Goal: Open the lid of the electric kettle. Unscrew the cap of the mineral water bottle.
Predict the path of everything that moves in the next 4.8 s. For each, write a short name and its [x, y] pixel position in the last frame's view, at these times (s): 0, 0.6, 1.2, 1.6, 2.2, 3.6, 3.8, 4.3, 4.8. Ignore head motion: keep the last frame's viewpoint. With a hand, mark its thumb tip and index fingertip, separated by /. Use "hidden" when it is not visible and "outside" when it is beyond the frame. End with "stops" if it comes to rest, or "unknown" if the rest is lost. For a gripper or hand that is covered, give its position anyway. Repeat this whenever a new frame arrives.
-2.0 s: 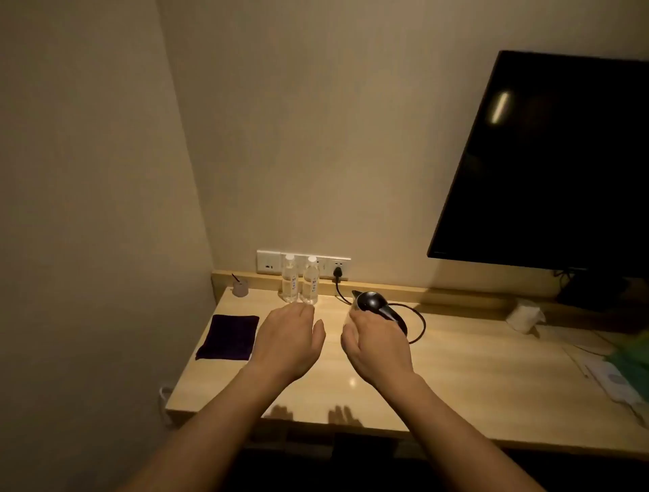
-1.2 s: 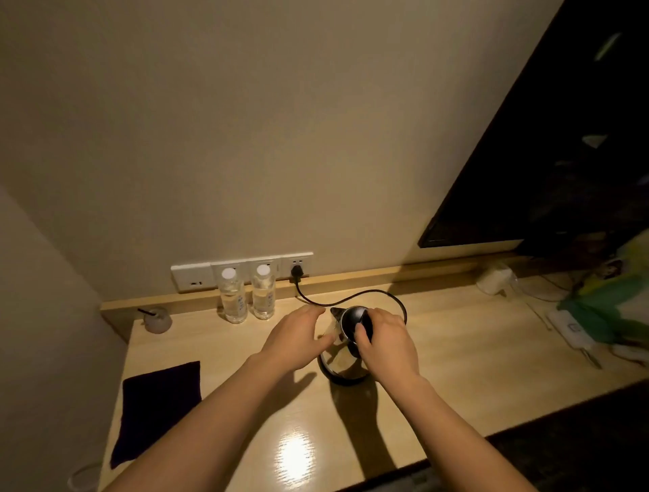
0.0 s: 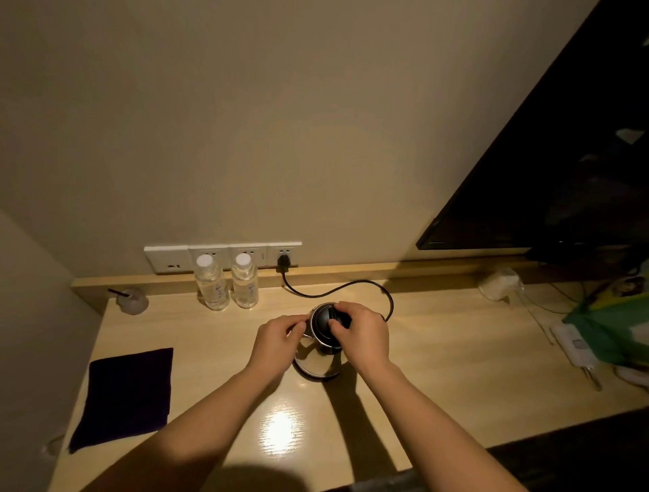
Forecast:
black hinged kettle lid: [330, 324] [336, 319] [335, 324] [328, 322] [371, 310] stops
clear plastic water bottle: [212, 285] [212, 285] [212, 285] [212, 285] [212, 285] [212, 287] [206, 299] [200, 333] [197, 341]
white bottle cap: [205, 261] [205, 261] [205, 261] [205, 261] [205, 261] hidden hidden [188, 305] [182, 316]
left hand: [301, 325]/[309, 316] [297, 327]/[305, 316] [299, 319]/[308, 316] [300, 318]/[308, 316] [302, 317]/[312, 317] [195, 277]/[201, 264] [186, 293]/[196, 277] [192, 314]/[187, 301] [188, 319]/[197, 306]
right hand: [335, 318]/[338, 299] [352, 312]/[350, 293] [351, 319]/[354, 311] [317, 337]/[324, 297] [385, 312]/[371, 284] [212, 306]/[212, 281] [197, 314]/[202, 269] [179, 342]/[183, 303] [173, 350]/[177, 302]

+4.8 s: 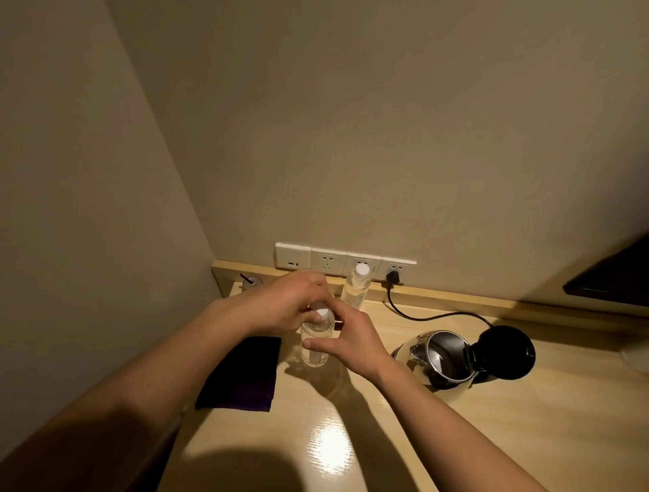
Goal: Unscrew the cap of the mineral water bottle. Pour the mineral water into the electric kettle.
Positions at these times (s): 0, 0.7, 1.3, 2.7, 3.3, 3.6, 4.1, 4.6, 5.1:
clear plastic water bottle: [316, 339] [319, 345] [316, 351] [365, 346] [400, 364] [398, 374] [391, 374] [387, 371] [382, 370]
white bottle cap: [320, 313] [321, 320] [277, 332] [262, 360] stops
left hand: [326, 318]/[332, 307] [328, 329]/[336, 313] [282, 344]/[275, 325] [375, 379]/[367, 333] [416, 394]/[420, 354] [416, 401]/[424, 367] [416, 398]/[409, 378] [427, 396]/[396, 378] [422, 394]/[390, 377]
right hand: [305, 343]/[311, 299] [305, 350]/[314, 305] [302, 360]/[315, 321] [340, 352]/[371, 322] [445, 437]/[477, 417] [427, 432]/[463, 418] [417, 431]/[453, 418] stops

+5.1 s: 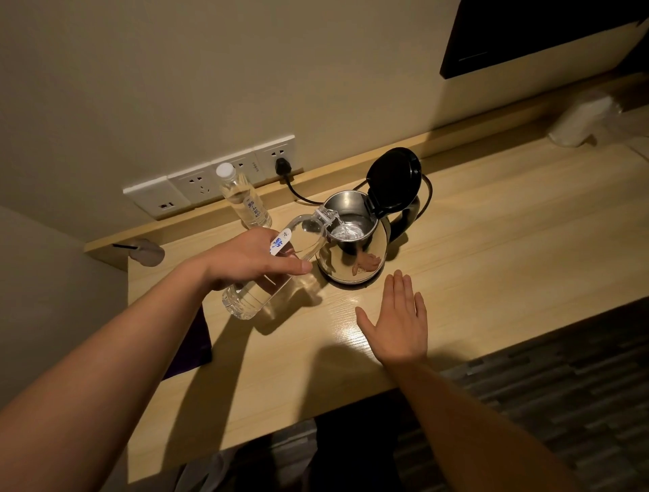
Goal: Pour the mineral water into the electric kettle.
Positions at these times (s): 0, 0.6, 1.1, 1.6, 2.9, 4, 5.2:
clear plastic water bottle: [277, 266] [275, 266] [272, 265] [270, 261] [264, 266] stops
left hand: [310, 269]/[294, 269] [310, 267]/[291, 268] [308, 264]/[290, 267] [306, 261]/[290, 264] [302, 263]/[283, 269] [302, 264]/[282, 271] [296, 266]/[279, 266]

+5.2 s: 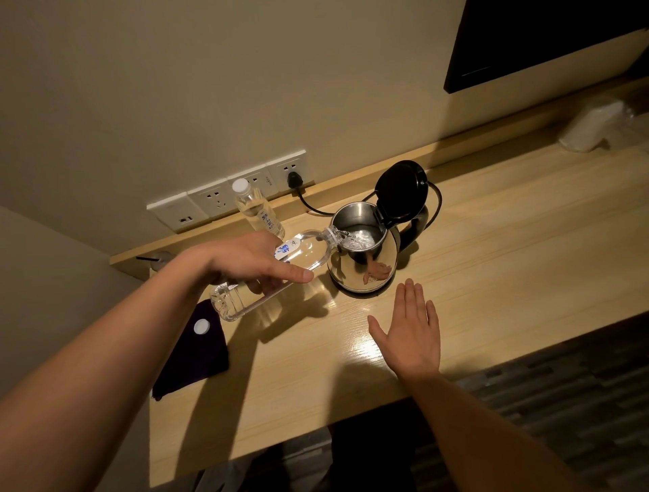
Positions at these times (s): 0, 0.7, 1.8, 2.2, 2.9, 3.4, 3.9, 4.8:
clear plastic water bottle: [274, 274] [273, 271] [273, 266] [273, 266] [275, 257] [277, 248] [282, 237] [285, 222]
left hand: [308, 275]/[292, 276] [309, 273]/[290, 272] [311, 272]/[289, 273] [315, 274]/[277, 275] [316, 271]/[272, 270] [320, 266]/[285, 261] [319, 256]/[288, 250] [328, 249]/[293, 235]

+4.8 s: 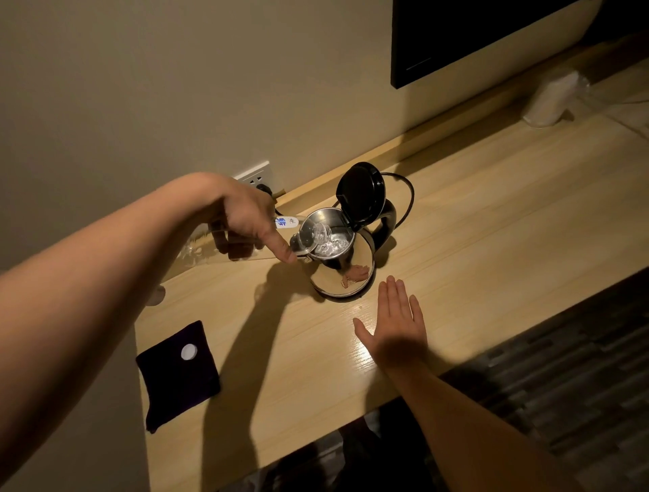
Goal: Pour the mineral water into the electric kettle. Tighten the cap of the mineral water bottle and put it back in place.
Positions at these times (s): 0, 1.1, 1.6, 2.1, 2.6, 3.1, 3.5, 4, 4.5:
clear plastic water bottle: [247, 240] [261, 231] [260, 285] [246, 344] [189, 348] [216, 340] [202, 340] [187, 330] [189, 319]
white bottle cap: [189, 352] [189, 352] [189, 352] [189, 352] [189, 352] [186, 353] [120, 311] [115, 290] [112, 277]
left hand: [292, 263]/[259, 251] [297, 258]/[253, 239] [283, 287]/[268, 281] [260, 339]/[241, 327] [128, 335]/[157, 344] [196, 349]/[187, 351] [133, 312]/[122, 306] [121, 300]/[121, 273] [128, 271]/[120, 265]
right hand: [361, 314]/[391, 284] [361, 317]/[389, 285] [357, 314]/[384, 280] [218, 307]/[226, 285] [169, 318]/[160, 297] [190, 327]/[189, 303] [163, 328]/[171, 297] [137, 320]/[147, 282] [142, 309]/[147, 272]

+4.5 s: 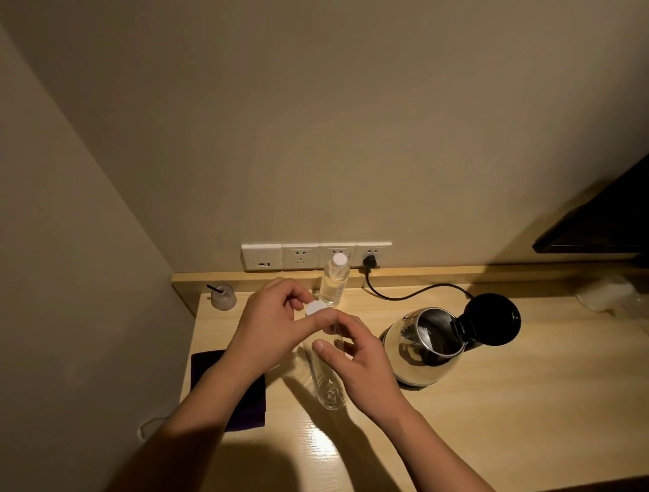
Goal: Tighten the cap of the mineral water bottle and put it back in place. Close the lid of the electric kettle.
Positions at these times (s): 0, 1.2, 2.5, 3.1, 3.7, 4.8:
black hinged kettle lid: [493, 320] [493, 320] [493, 320] [493, 320] [492, 318] [446, 329]
clear plastic water bottle: [326, 361] [308, 344] [303, 288] stops
white bottle cap: [316, 308] [325, 283] [304, 267] stops
left hand: [334, 310]/[315, 298] [334, 291]/[324, 271] [307, 307]/[305, 281] [299, 310]/[288, 279] [410, 322]/[410, 319] [422, 323]/[414, 326]
right hand: [316, 342]/[322, 309] [323, 314]/[317, 286] [305, 272]/[302, 259] [319, 266]/[317, 238] [503, 340]/[507, 289] [439, 358]/[432, 301]

